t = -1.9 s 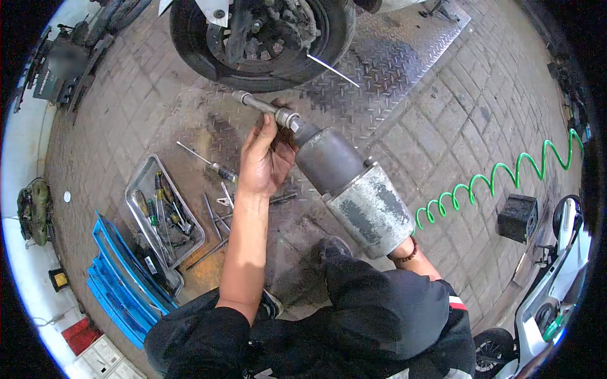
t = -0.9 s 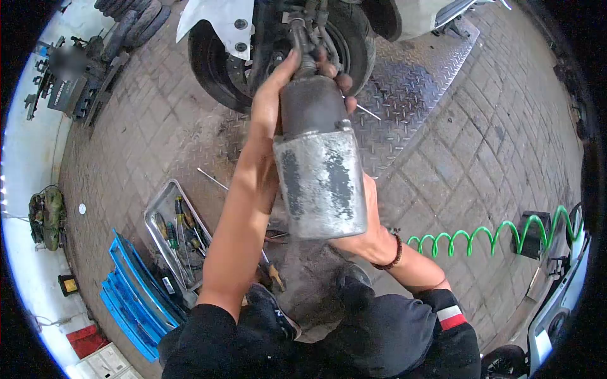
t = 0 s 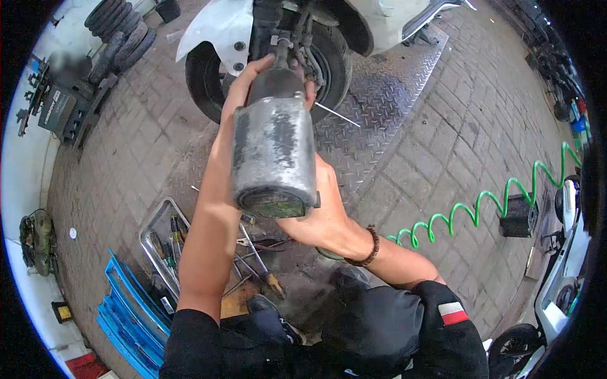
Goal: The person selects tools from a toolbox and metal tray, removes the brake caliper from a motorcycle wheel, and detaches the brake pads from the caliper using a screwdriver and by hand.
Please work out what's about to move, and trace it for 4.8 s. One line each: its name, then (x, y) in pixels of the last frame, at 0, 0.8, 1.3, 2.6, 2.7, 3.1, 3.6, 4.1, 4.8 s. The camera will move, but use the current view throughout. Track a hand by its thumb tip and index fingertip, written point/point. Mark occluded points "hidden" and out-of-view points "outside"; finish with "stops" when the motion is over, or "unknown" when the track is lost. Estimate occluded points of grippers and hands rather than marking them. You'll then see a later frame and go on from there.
pneumatic impact wrench: (275, 137) (371, 236) (385, 228) stops
grey brake caliper: (309, 76) (309, 76) (309, 76) (309, 86) (309, 86) (317, 86) (315, 76) (330, 84) (356, 124)
L-shaped metal hex key: (338, 115) (338, 115) (338, 115) hidden hidden hidden hidden hidden (372, 197)
left hand: (271, 59)/(299, 68) (263, 157)/(261, 156) (266, 84)/(280, 91) (289, 128)/(285, 128) (290, 101)/(298, 105) (305, 94)/(315, 94) (321, 79)/(298, 93) (336, 99)/(302, 98) (322, 99)/(358, 103)
right hand: (264, 200)/(278, 147) (391, 247)/(388, 234) (396, 204)/(391, 192) (307, 116)/(326, 99) (310, 107)/(325, 98) (326, 105)/(335, 95) (327, 101)/(337, 86) (337, 107)/(344, 97) (379, 147)/(396, 173)

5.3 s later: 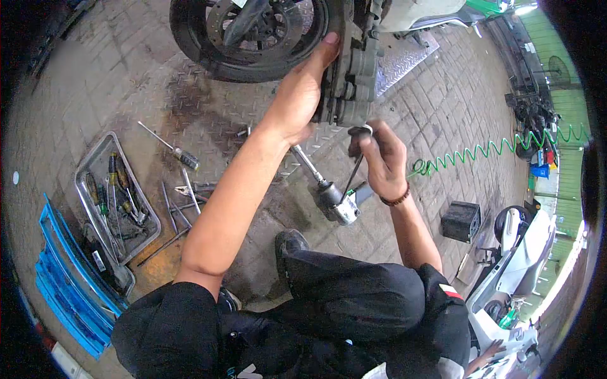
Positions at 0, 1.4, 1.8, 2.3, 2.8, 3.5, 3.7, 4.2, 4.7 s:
grey brake caliper: (353, 81) (335, 77) (371, 75) (365, 76) (358, 76) (359, 83) (356, 81) (357, 79) (362, 85)
L-shaped metal hex key: (357, 163) (388, 101) hidden hidden hidden hidden hidden hidden hidden
left hand: (321, 37)/(357, 50) (312, 62)/(338, 64) (338, 66)/(346, 60) (328, 51)/(349, 48) (322, 48)/(343, 52) (326, 52)/(334, 46) (324, 49)/(348, 51) (325, 50)/(346, 50) (330, 49)/(341, 46)
right hand: (359, 138)/(359, 135) (396, 78)/(383, 72) (397, 91)/(396, 68) (384, 136)/(373, 131) (412, 129)/(394, 105) (388, 90)/(389, 76) (400, 120)/(390, 107) (389, 141)/(377, 123) (387, 94)/(383, 84)

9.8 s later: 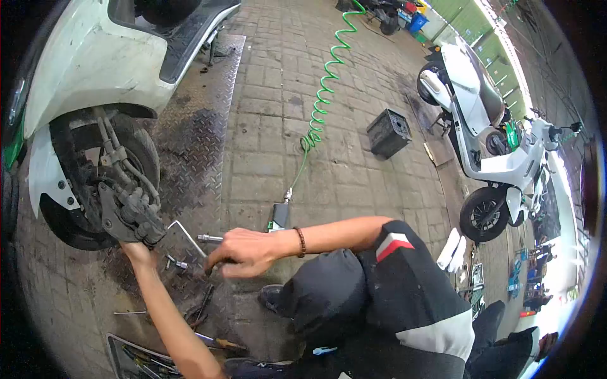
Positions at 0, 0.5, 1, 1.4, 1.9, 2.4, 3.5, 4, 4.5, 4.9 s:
grey brake caliper: (131, 214) (132, 216) (135, 200) (142, 209) (139, 212) (135, 218) (131, 213) (126, 228) (131, 215) (134, 206)
L-shaped metal hex key: (192, 240) (173, 226) (176, 194) (204, 230) (191, 249) (153, 205) hidden hidden hidden hidden
left hand: (121, 216)/(132, 196) (122, 218)/(131, 200) (116, 219)/(133, 199) (115, 210)/(135, 191) (112, 215)/(128, 195) (109, 215)/(127, 195) (113, 224)/(112, 197) (101, 235)/(108, 204) unknown
right hand: (220, 275)/(211, 269) (146, 197)/(151, 207) (182, 177)/(188, 189) (226, 244)/(222, 244) (215, 274)/(200, 271) (179, 239)/(166, 213) (179, 210)/(176, 204) (162, 241)/(170, 223) unknown

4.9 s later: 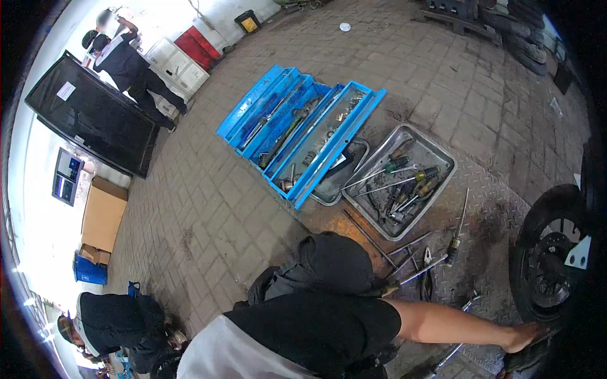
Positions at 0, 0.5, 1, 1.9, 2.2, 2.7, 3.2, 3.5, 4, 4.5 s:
grey brake caliper: (531, 352) (527, 357) (533, 341) (532, 347) (534, 349) hidden (542, 303) (536, 321) (531, 338) (532, 350)
right hand: (501, 373)/(506, 367) (499, 377)/outside (505, 370)/(507, 375) (510, 375)/(511, 378) unknown

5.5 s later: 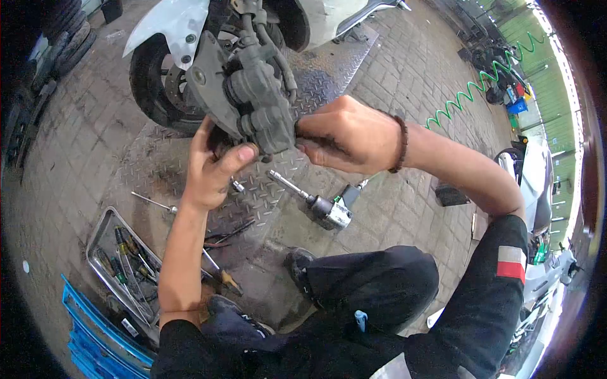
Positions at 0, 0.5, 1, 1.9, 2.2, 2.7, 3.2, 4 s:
grey brake caliper: (251, 99) (246, 98) (235, 101) (224, 94) (226, 88) (238, 76) (232, 89) (245, 94)
left hand: (251, 147)/(241, 107) (235, 143)/(243, 106) (221, 145)/(251, 101) (213, 143)/(234, 90) (216, 139)/(232, 80) (197, 103)/(236, 84) (184, 113)/(257, 81) (205, 124)/(247, 95)
right hand: (308, 152)/(313, 141) (288, 164)/(304, 150) (284, 160)/(297, 145) (271, 155)/(283, 137) (292, 140)/(300, 118) (302, 125)/(307, 113) (483, 65)/(447, 32) (483, 58)/(473, 60)

